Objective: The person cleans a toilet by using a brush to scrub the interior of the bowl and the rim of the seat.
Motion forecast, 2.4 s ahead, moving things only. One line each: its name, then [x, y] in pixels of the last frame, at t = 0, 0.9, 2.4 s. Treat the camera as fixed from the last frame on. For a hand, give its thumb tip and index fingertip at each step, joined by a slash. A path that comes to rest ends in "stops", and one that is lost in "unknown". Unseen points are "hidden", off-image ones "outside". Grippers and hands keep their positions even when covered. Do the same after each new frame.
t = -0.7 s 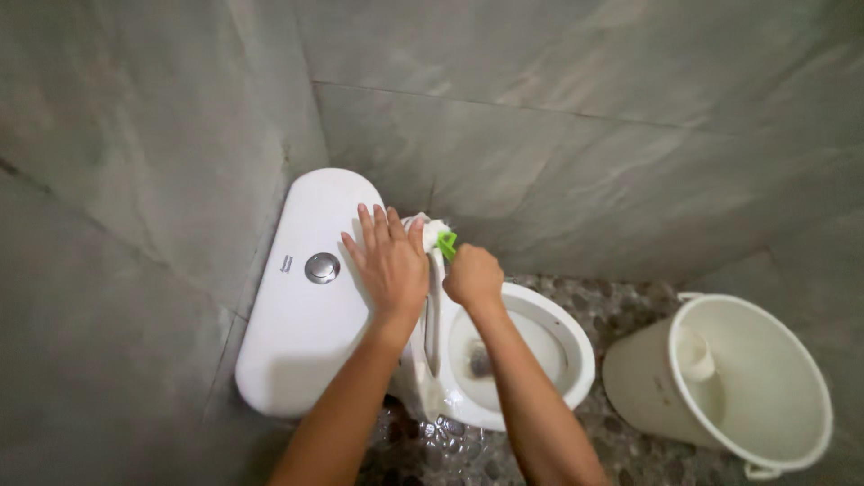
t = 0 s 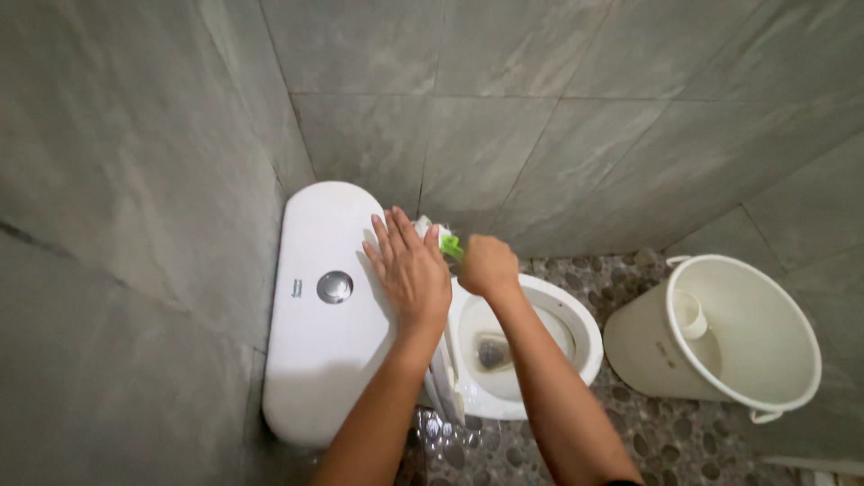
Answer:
green toilet brush with white bristles: [452, 248] [463, 249] [457, 407]
left hand: [435, 230]/[396, 213] [437, 229]/[402, 214] [367, 358]/[328, 319]
right hand: [471, 266]/[473, 259] [470, 286]/[486, 281] outside/[491, 454]

